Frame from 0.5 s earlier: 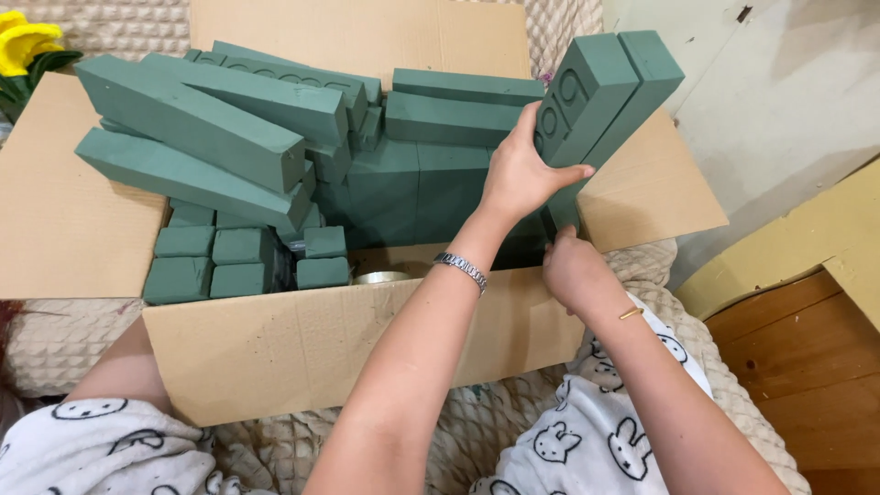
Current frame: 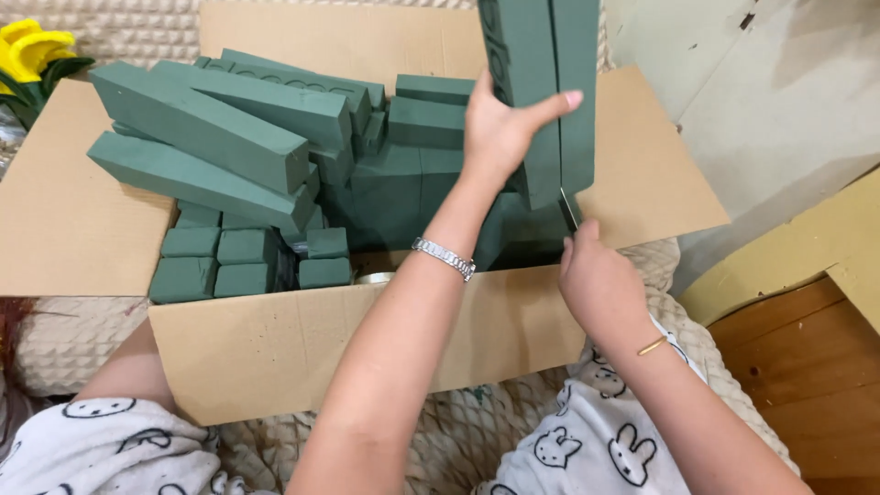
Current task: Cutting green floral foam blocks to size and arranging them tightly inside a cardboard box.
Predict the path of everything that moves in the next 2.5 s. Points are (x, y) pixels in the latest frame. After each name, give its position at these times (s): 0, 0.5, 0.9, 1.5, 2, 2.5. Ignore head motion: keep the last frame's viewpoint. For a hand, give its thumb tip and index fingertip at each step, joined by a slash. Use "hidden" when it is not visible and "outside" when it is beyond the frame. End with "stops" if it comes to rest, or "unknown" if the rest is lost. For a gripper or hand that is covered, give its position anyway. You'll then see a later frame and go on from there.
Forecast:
split green floral foam block: (545, 85) (457, 82) (419, 92) (384, 93) (369, 96) (352, 104)
thin metal knife: (569, 212) (543, 214) (520, 225) (502, 230) (502, 225) (491, 231)
left hand: (574, 97)/(527, 64) (477, 61)/(468, 73) (442, 76)/(412, 68) (414, 85)/(379, 69) (388, 80)/(365, 73) (363, 92)/(351, 91)
right hand: (569, 247)/(584, 253) (550, 254)/(572, 262) (529, 260)/(550, 270) (508, 264)/(529, 274) (510, 257)/(533, 267) (502, 262)/(524, 272)

